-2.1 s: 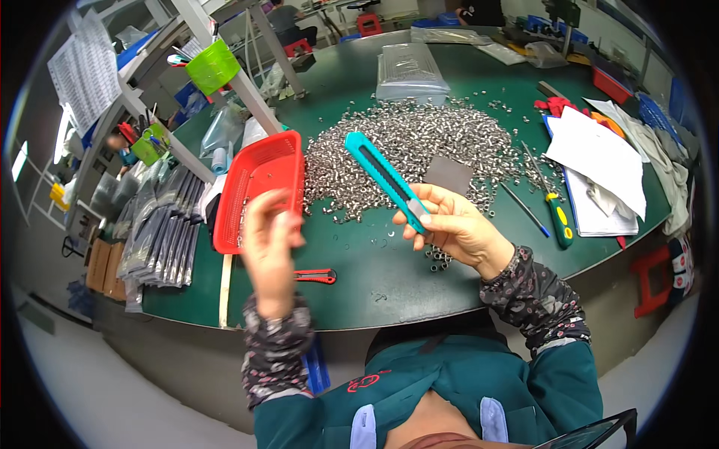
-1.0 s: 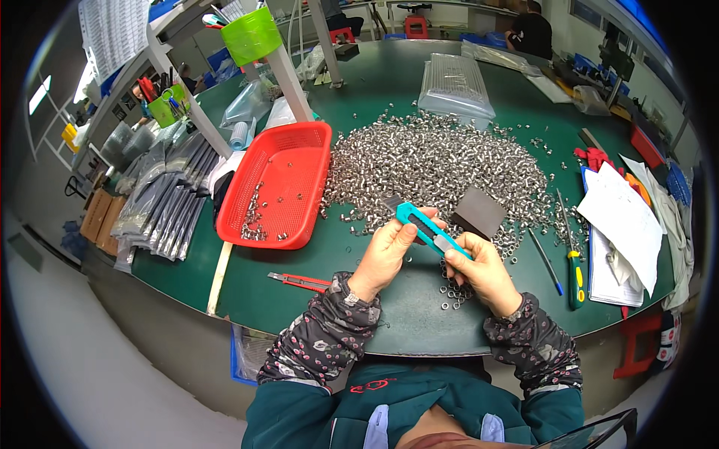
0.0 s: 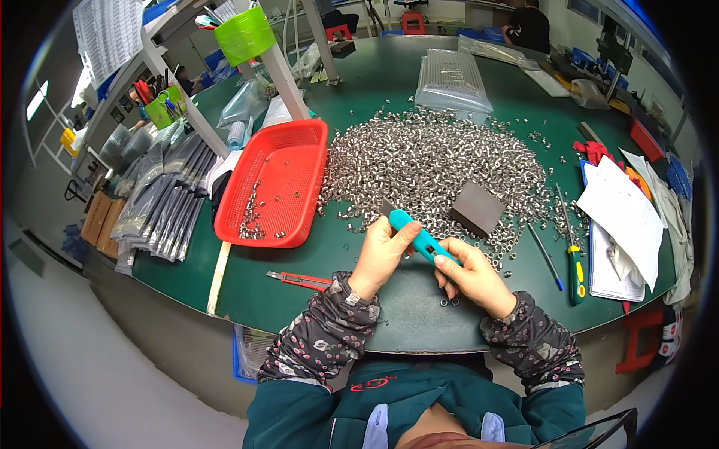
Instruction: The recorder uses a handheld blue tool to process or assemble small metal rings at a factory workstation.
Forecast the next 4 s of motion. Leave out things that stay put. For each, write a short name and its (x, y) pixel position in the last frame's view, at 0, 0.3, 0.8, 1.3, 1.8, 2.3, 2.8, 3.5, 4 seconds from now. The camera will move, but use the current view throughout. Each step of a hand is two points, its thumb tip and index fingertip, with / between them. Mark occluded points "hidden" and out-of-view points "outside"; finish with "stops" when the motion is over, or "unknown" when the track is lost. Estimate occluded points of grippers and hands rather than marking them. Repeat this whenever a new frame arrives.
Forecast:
teal utility knife: (426, 240) (425, 242) (427, 245) (503, 191) (496, 191) (469, 216) (446, 239) stops
small metal ring: hidden hidden hidden hidden (439, 246) (411, 225) (398, 212) (395, 218) (393, 219)
left hand: (416, 223)/(410, 231) (416, 222)/(411, 233) (422, 233)/(417, 238) (403, 244)/(405, 236) (430, 252)/(437, 242) (407, 226)/(406, 218) (387, 208)/(394, 206) (387, 209)/(395, 215) (388, 209)/(392, 221)
right hand: (434, 260)/(431, 262) (435, 261)/(431, 264) (426, 274)/(434, 242) (494, 209)/(483, 201) (485, 211)/(480, 208) (465, 231)/(470, 213) (450, 249)/(450, 233) (445, 253)/(447, 239) (448, 254)/(451, 233)

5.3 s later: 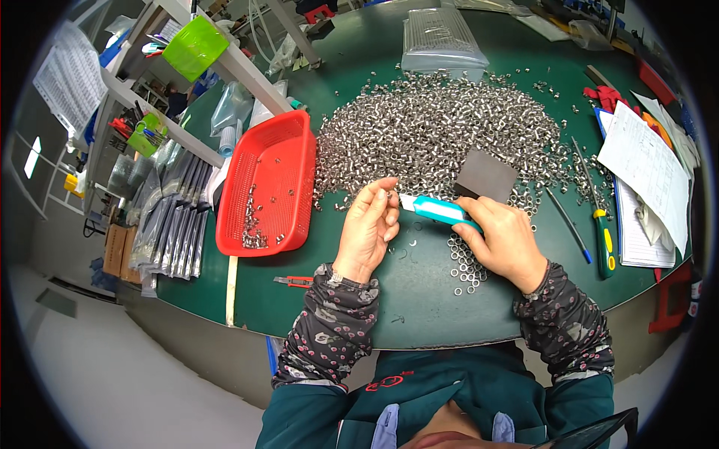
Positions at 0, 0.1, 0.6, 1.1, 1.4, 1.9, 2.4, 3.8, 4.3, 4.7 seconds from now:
small metal ring: (391, 194) (390, 195) (394, 201) (394, 204) (393, 205) (393, 206) (393, 209) hidden hidden hidden
left hand: (380, 189)/(392, 186) (379, 190)/(390, 191) (381, 191)/(392, 197) (386, 192)/(393, 201) (386, 191)/(394, 205) (387, 190)/(393, 209) (387, 190)/(393, 210) (397, 198)/(390, 223) (406, 209)/(392, 231) (411, 211)/(397, 233)
right hand: (460, 228)/(461, 206) (460, 229)/(461, 208) (454, 235)/(455, 216) (453, 235)/(455, 216) (455, 236)/(457, 213) (457, 235)/(457, 211) (455, 236)/(458, 212) (457, 239)/(455, 214) (465, 233)/(460, 205) (474, 222)/(461, 201)

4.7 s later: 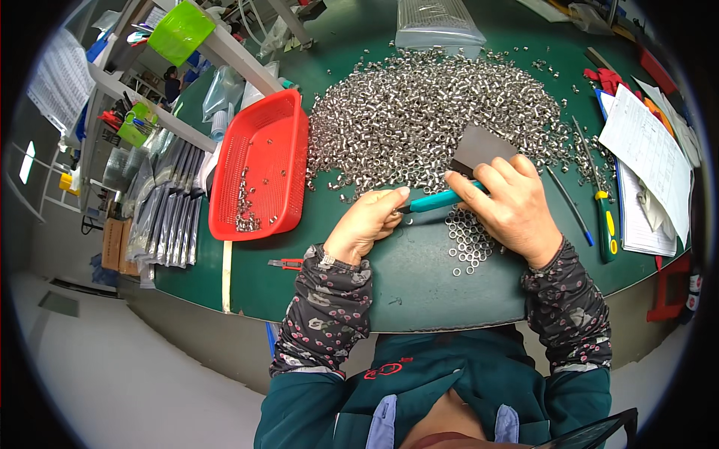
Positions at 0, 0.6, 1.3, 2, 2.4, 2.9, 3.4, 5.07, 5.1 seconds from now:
teal utility knife: (449, 198) (448, 199) (451, 191) (450, 194) (449, 191) (450, 196) (460, 170) (453, 193) (453, 192)
small metal ring: hidden (390, 183) (389, 180) (385, 176) (384, 173) (375, 181) hidden hidden hidden
small metal ring: hidden hidden hidden hidden hidden hidden (445, 224) (388, 173) (389, 173)
left hand: (407, 190)/(394, 213) (378, 172)/(384, 179) (376, 173)/(388, 180) (373, 171)/(386, 168) (369, 171)/(383, 170) (360, 171)/(375, 178) (435, 229)/(437, 218) (376, 172)/(388, 168) (376, 171)/(388, 166)
right hand: (473, 201)/(459, 179) (455, 212)/(454, 193) (458, 208)/(459, 181) (457, 209)/(462, 186) (458, 208)/(461, 182) (459, 212)/(460, 186) (466, 184)/(470, 169) (455, 207)/(464, 190) (456, 207)/(464, 190)

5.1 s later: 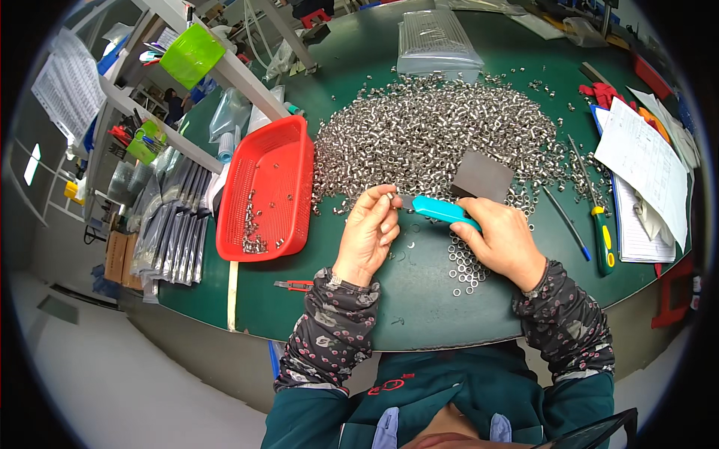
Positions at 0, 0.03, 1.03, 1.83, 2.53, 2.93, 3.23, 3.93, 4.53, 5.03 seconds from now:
teal utility knife: (453, 214) (453, 214) (449, 222) (449, 219) (450, 219) (449, 219) (449, 220) (448, 221) stops
small metal ring: (391, 196) (391, 196) (395, 202) (393, 206) (393, 206) (394, 207) (394, 208) (392, 209) (390, 216) (392, 225)
left hand: (379, 196)/(390, 192) (379, 195)/(391, 190) (384, 198)/(393, 195) (383, 197)/(394, 201) (385, 196)/(392, 206) (385, 196)/(393, 207) (387, 195)/(391, 211) (382, 192)/(392, 211) (382, 193)/(387, 221) (395, 205)/(388, 226)
right hand: (455, 228)/(464, 211) (455, 228)/(464, 212) (451, 233)/(461, 223) (452, 233)/(459, 214) (455, 233)/(461, 213) (455, 232)/(461, 213) (456, 233)/(460, 213) (455, 236)/(458, 212) (449, 242)/(454, 223) (455, 239)/(456, 214)

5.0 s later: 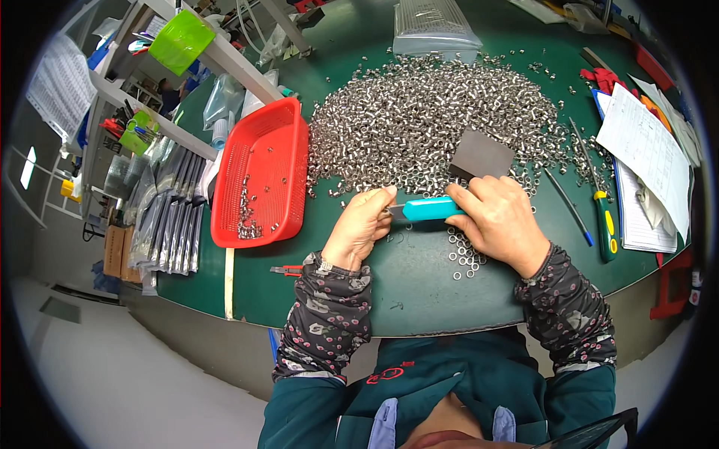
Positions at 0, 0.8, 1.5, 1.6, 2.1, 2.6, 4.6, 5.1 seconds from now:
teal utility knife: (446, 207) (452, 193) (446, 206) (446, 206) (448, 202) (449, 198) hidden (451, 201)
small metal ring: (389, 207) (382, 187) (388, 188) (388, 189) (389, 191) (391, 191) (371, 181) (370, 181)
left hand: (392, 186)/(385, 208) (373, 174)/(381, 194) (380, 183)/(383, 181) (380, 184)/(383, 181) (380, 184)/(384, 185) (380, 184)/(387, 185) (357, 171)/(373, 175) (355, 171)/(372, 177)
right hand: (454, 221)/(455, 195) (461, 211)/(463, 183) (449, 219)/(455, 203) (449, 220)/(454, 206) (451, 216)/(459, 198) (458, 212)/(460, 189) unknown

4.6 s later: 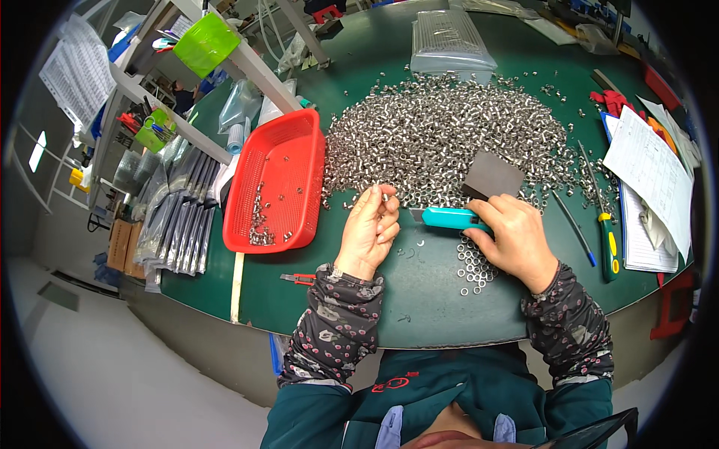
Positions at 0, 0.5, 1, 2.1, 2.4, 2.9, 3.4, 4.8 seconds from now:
teal utility knife: hidden (462, 219) (462, 220) (462, 219) (462, 219) (472, 195) (469, 198) (457, 219)
small metal ring: (385, 196) (385, 196) (380, 196) (386, 194) (389, 194) (412, 205) hidden hidden
small metal ring: hidden hidden hidden hidden hidden hidden (459, 250) (402, 200)
left hand: (372, 186)/(388, 190) (371, 185)/(387, 193) (365, 186)/(387, 192) (375, 185)/(392, 183) (377, 189)/(391, 187) (407, 208)/(412, 209) (451, 257)/(455, 244) (392, 195)/(402, 193)

